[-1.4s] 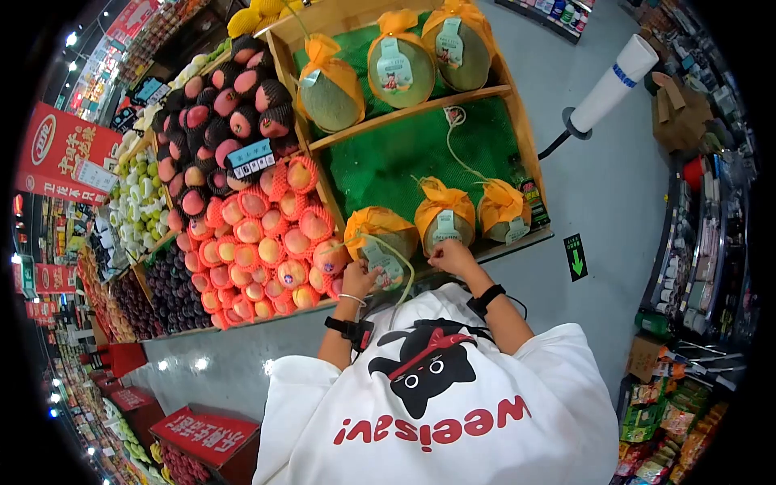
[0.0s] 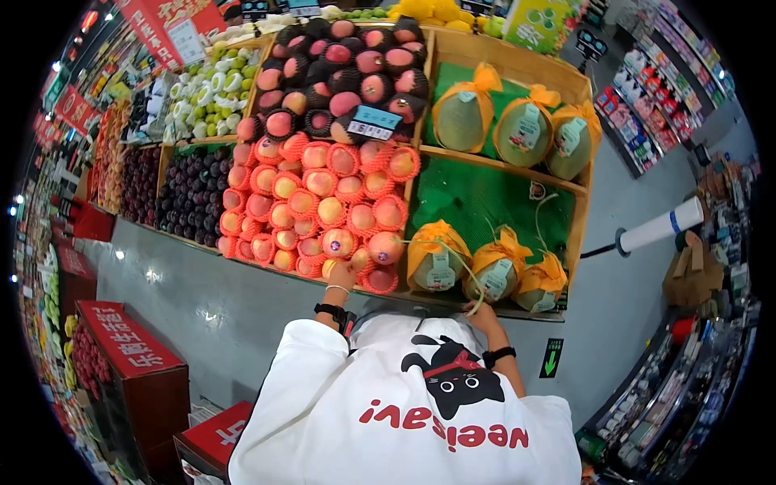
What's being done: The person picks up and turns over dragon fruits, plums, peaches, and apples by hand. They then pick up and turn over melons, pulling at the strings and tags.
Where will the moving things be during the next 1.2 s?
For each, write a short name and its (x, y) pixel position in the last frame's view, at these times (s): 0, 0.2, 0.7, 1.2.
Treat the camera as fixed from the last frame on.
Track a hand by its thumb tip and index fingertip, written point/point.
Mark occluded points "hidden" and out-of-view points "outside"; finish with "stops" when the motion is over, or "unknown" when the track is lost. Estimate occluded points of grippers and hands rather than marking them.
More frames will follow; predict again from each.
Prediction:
left hand: (353, 269)/(355, 264) (353, 275)/(356, 266) (282, 329)/(284, 328) (287, 355)/(290, 355)
right hand: (466, 312)/(466, 308) (451, 310)/(452, 305) (381, 316)/(396, 290) (368, 312)/(387, 292)

